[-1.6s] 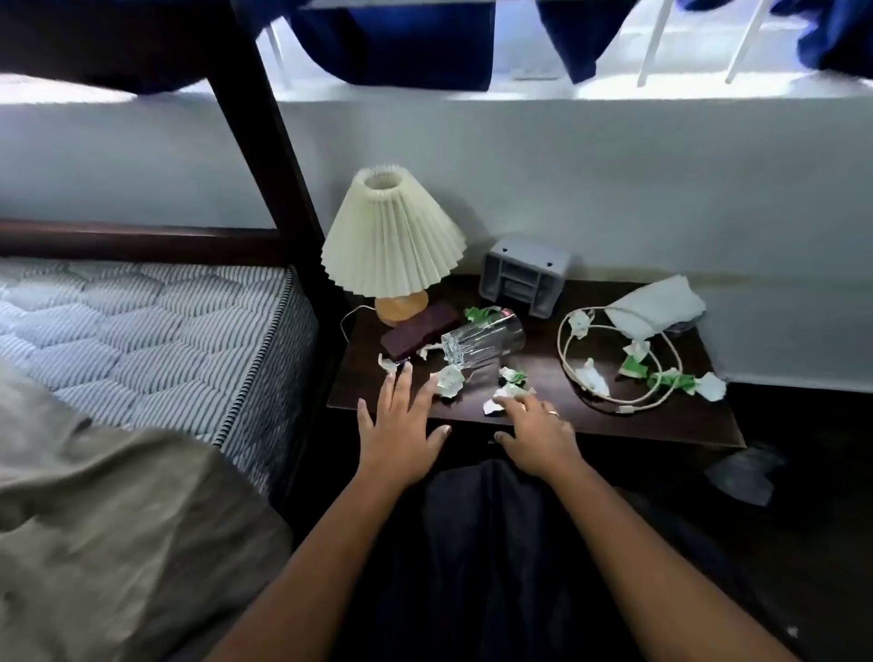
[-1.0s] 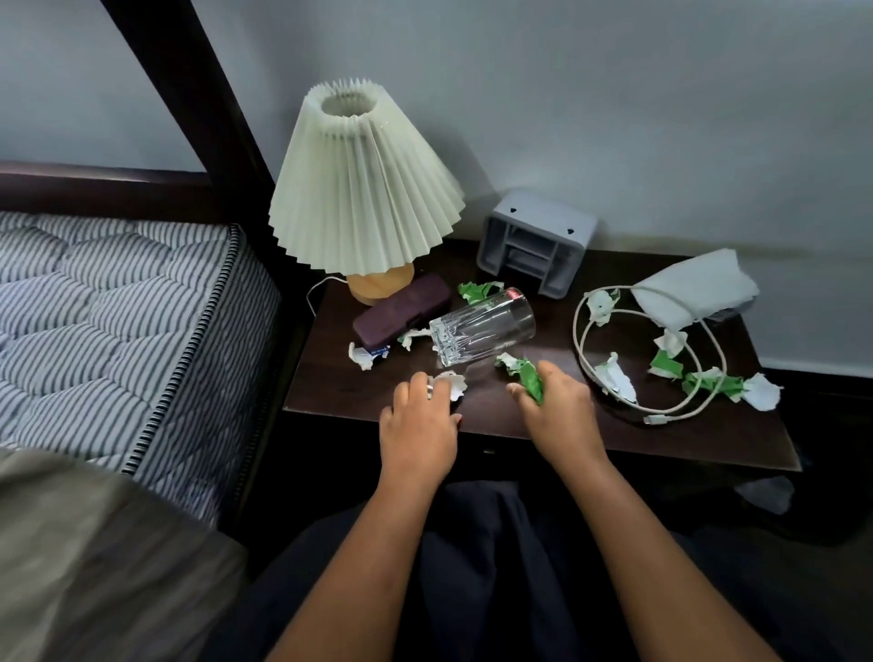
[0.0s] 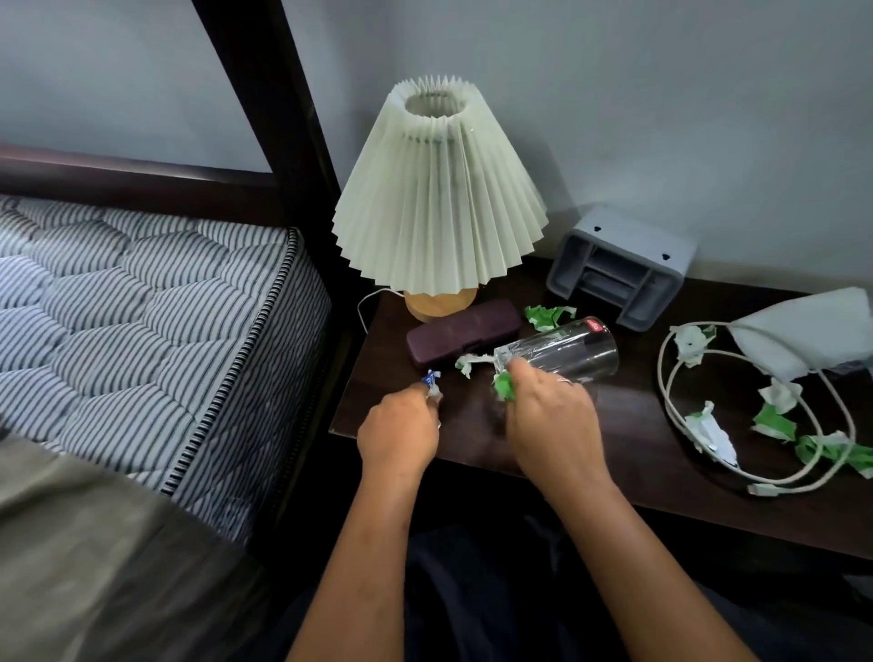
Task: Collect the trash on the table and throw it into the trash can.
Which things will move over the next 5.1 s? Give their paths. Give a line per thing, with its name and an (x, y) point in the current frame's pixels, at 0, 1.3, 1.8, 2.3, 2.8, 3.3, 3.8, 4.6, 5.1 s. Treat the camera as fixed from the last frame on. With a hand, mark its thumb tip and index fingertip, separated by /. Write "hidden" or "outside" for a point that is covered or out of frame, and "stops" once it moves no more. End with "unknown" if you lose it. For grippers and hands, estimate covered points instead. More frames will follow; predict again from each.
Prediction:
crumpled green and white paper scrap: hidden (446, 368) (473, 361) (488, 369) (533, 366) (653, 399) (716, 432) (713, 429) (761, 437)
crumpled green and white paper scrap: (503, 386) (458, 336) hidden hidden hidden hidden hidden hidden hidden
crumpled green paper scrap: (548, 317) (548, 317) (548, 317) (536, 317) (596, 263) hidden hidden hidden hidden
crumpled white paper scrap: (711, 434) (711, 434) (711, 434) (711, 434) (711, 434) (711, 434) (725, 424) hidden hidden
crumpled green and white paper scrap: (777, 408) (777, 408) (777, 408) (777, 408) (777, 408) (777, 408) (764, 396) (768, 402) hidden
crumpled white paper scrap: outside outside outside outside outside outside outside outside (862, 399)
left hand: (435, 388)/(425, 393) (444, 333)/(464, 336) (454, 310)/(475, 321) (459, 308)/(480, 337) (507, 303)/(527, 332) (642, 333)/(651, 363) (703, 367)/(705, 390) (674, 363)/(689, 384) (728, 367)/(735, 388)
right hand: (516, 390)/(509, 380) (464, 294)/(446, 345) (487, 301)/(473, 309) (538, 319)/(541, 323) (597, 258)/(595, 270) (764, 400)/(746, 391) (709, 423)/(742, 387) (777, 414)/(764, 386) outside

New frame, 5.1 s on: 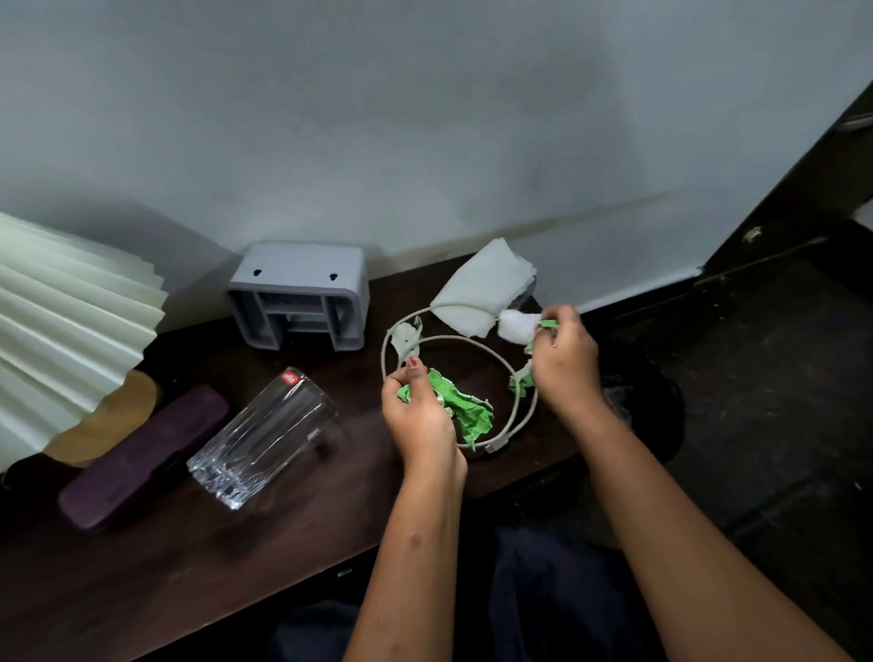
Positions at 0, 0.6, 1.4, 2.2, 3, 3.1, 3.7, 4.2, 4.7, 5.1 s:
crumpled green and white paper scrap: (458, 405) (473, 405) (492, 404) (389, 400) (376, 376) (364, 361) (396, 337) (405, 333) (433, 326) (566, 304)
crumpled white paper scrap: (518, 325) (555, 368) (523, 346) hidden (408, 306) (409, 303) hidden hidden hidden hidden
left hand: (410, 357)/(422, 374) (523, 356)/(521, 343) (496, 312)/(471, 347) (362, 355)/(351, 359) (332, 336)/(328, 326) (314, 332)/(309, 319) (381, 319)/(396, 289) (387, 298)/(412, 304) (414, 292)/(441, 279) (563, 300)/(580, 304)
right hand: (544, 328)/(537, 316) (563, 369)/(562, 344) (529, 324)/(524, 323) (397, 329)/(394, 317) (403, 260)/(415, 295) (403, 260)/(422, 286) (390, 308)/(397, 304) (421, 281)/(399, 305) (426, 276)/(416, 309) (567, 271)/(562, 300)

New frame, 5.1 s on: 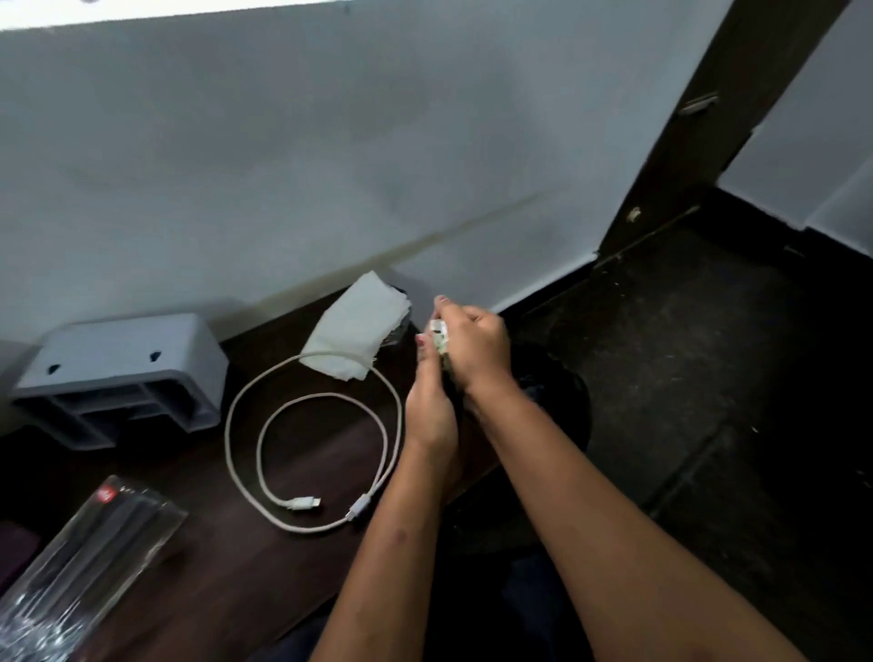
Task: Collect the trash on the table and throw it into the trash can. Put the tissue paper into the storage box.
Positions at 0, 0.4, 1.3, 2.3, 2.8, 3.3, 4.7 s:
gray plastic storage box: (123, 378) (123, 378) (123, 378) (123, 378) (109, 386) (123, 393) (161, 377)
coiled white cable: (314, 442) (314, 442) (314, 442) (241, 512) (247, 519) stops
crumpled green and white paper scrap: (438, 336) (544, 374) hidden hidden hidden hidden hidden
left hand: (429, 335)/(457, 331) (514, 366)/(531, 364) (290, 413)/(272, 387) (247, 524)/(233, 517) (49, 463)/(43, 434) (78, 466)/(70, 425) (171, 450)/(155, 407)
right hand: (435, 299)/(432, 333) (586, 353)/(560, 364) (362, 383)/(372, 364) (323, 409)/(326, 381) (98, 459)/(151, 338) (127, 394)/(180, 341) (227, 341)/(232, 339)

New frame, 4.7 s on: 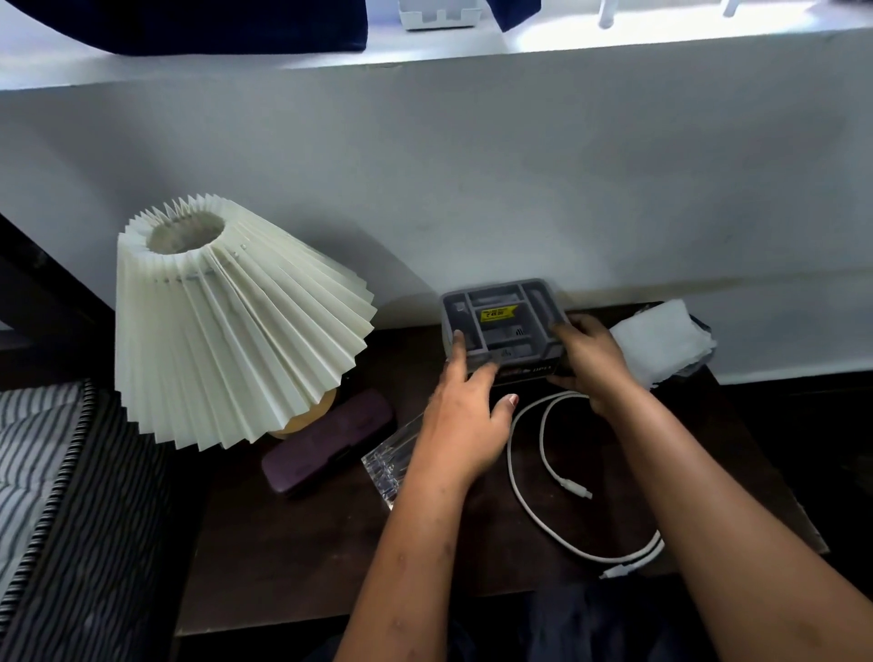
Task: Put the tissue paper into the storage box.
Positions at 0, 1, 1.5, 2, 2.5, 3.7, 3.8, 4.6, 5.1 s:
gray plastic storage box: (502, 332) (496, 311) (497, 312) (497, 310) (495, 333) (530, 357) (533, 357) (541, 355) (542, 358)
folded white tissue paper: (660, 341) (660, 341) (660, 341) (660, 341) (660, 341) (640, 348) (641, 347) (625, 343) (601, 283)
left hand: (516, 393)/(501, 354) (494, 375)/(457, 327) (557, 386)/(538, 354) (495, 367)/(444, 308) (500, 378)/(476, 343) (507, 362)/(486, 338) (513, 362)/(494, 335) (528, 364)/(515, 340) (522, 336)/(517, 311)
right hand: (550, 320)/(549, 320) (536, 328)/(551, 302) (612, 354)/(615, 333) (542, 317)/(553, 296) (549, 343)/(556, 329) (652, 361)/(668, 341) (650, 354)/(677, 340) (677, 345)/(663, 332) (614, 310)/(618, 296)

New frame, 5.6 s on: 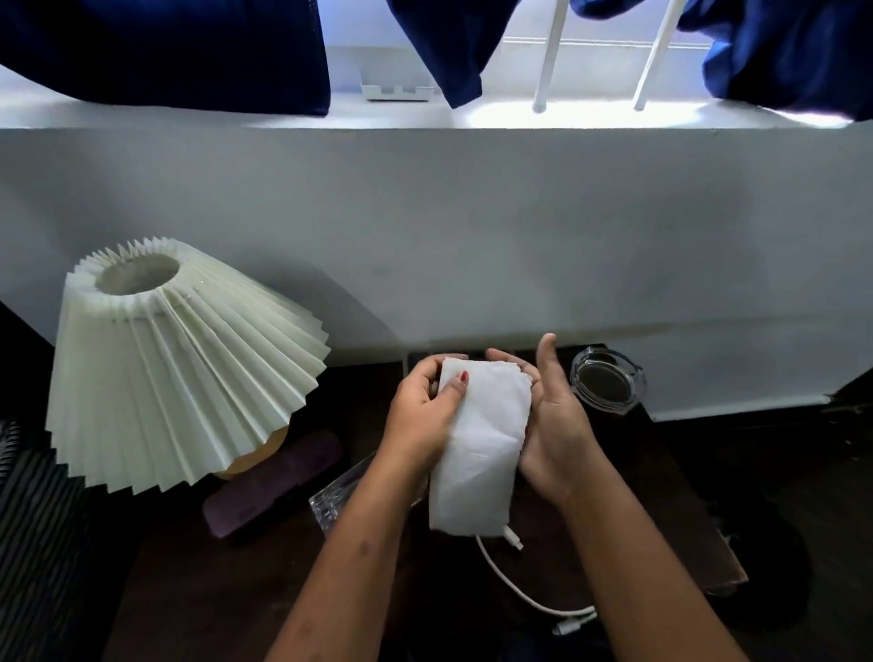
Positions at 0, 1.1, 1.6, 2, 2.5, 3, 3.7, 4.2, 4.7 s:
folded white tissue paper: (480, 444) (472, 360) (466, 325) (461, 327) (465, 320) (447, 331) (470, 337) (454, 342) (460, 345)
left hand: (463, 372)/(473, 364) (452, 369)/(436, 351) (459, 384)/(448, 309) (455, 398)/(436, 302) (447, 397)/(455, 312) (434, 398)/(447, 356) (452, 404)/(453, 370) (456, 404)/(452, 370) (463, 405)/(455, 372)
right hand: (536, 334)/(480, 356) (495, 349)/(512, 331) (486, 385)/(482, 319) (485, 390)/(471, 313) (494, 382)/(462, 364) (492, 394)/(465, 353) (486, 406)/(463, 387) (480, 409)/(466, 392) (472, 411)/(472, 393)

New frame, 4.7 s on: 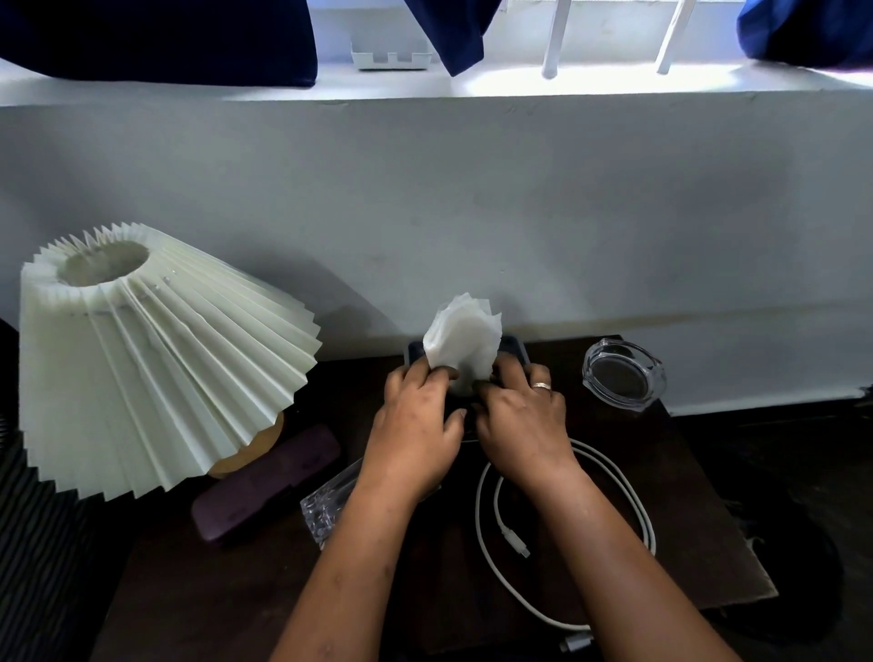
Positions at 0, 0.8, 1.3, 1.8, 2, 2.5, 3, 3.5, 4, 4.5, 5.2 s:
gray plastic storage box: (465, 396) (465, 396) (465, 396) (465, 396) (465, 396) (465, 396) (465, 396) (465, 396) (466, 384) (456, 353) (457, 359)
folded white tissue paper: (462, 338) (467, 342) (464, 341) (462, 342) (478, 352) (481, 344) (482, 344) (483, 349) (478, 342) (464, 312) (462, 309)
left hand: (465, 403)/(456, 367) (453, 420)/(452, 379) (456, 418)/(453, 389) (434, 366)/(433, 287) (441, 367)/(413, 293) (431, 383)/(452, 378) (449, 376)/(447, 359) (430, 382)/(410, 356) (412, 376)/(400, 363) (423, 386)/(415, 353) (405, 396)/(411, 345)
right hand: (475, 408)/(476, 389) (461, 401)/(485, 385) (470, 396)/(485, 380) (482, 390)/(460, 358) (483, 390)/(467, 374) (485, 390)/(462, 352) (490, 387)/(460, 356) (536, 369)/(518, 356) (518, 365)/(518, 372) (505, 379)/(496, 346) (503, 392)/(515, 343)

